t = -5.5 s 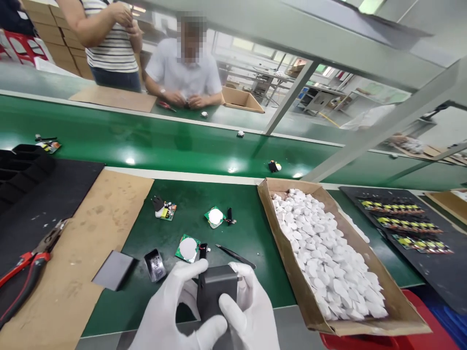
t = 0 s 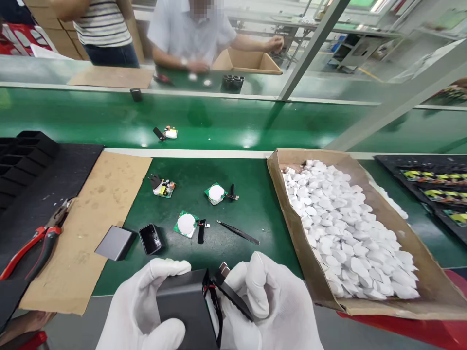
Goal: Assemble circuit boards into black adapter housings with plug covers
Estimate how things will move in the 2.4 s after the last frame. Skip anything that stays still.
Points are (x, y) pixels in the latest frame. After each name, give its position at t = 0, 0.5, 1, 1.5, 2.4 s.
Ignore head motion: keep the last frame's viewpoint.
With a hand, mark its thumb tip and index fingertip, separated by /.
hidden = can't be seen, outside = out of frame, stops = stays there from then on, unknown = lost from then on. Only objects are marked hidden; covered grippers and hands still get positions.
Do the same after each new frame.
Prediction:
black adapter housing with wired plug cover: (190, 309) (188, 305) (184, 303) (178, 300) (183, 294)
left hand: (179, 312)/(177, 270) (188, 317)/(178, 274) (186, 318)/(176, 275) (180, 310)/(170, 277) (188, 308)/(176, 270)
right hand: (211, 295)/(259, 307) (215, 296)/(251, 299) (208, 300)/(245, 295) (194, 294)/(235, 290) (206, 287)/(235, 275)

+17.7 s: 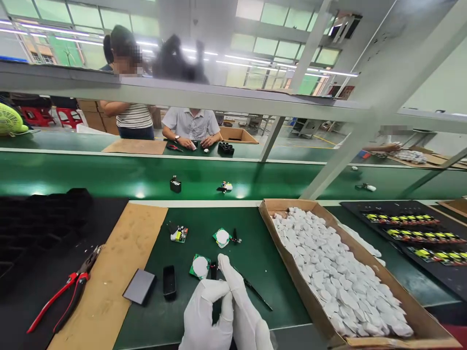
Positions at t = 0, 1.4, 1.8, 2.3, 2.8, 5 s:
empty black adapter housing: (169, 282) (169, 280) (173, 295) (167, 291) (169, 297) (152, 244)
green circuit board with white pad and plug cover: (201, 266) (202, 258) (201, 257) (193, 273) (198, 281) hidden
left hand: (220, 290)/(228, 293) (173, 284)/(172, 269) (182, 310)/(173, 276) (179, 298)/(169, 272) (180, 309)/(170, 276) (55, 242)/(58, 242)

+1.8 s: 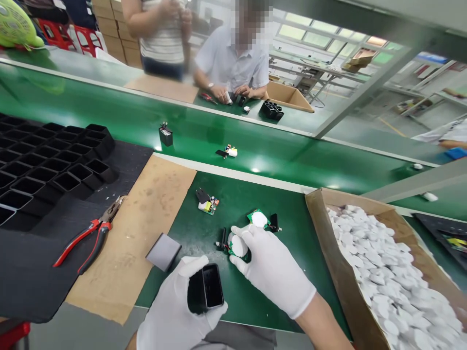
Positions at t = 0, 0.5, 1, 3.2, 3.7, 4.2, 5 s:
empty black adapter housing: (207, 288) (200, 282) (203, 290) (183, 218) stops
green circuit board with white pad and plug cover: (237, 244) (228, 262) (234, 274) hidden (274, 297) outside outside
black adapter housing: hidden hidden hidden hidden (209, 300) outside outside
left hand: (210, 295)/(206, 261) (209, 284)/(202, 257) (209, 297)/(203, 264) (78, 188)/(82, 188) (200, 314)/(202, 251) outside/(251, 306) outside/(251, 300)
right hand: (236, 257)/(232, 232) (226, 265)/(226, 255) (228, 278)/(233, 271) unknown

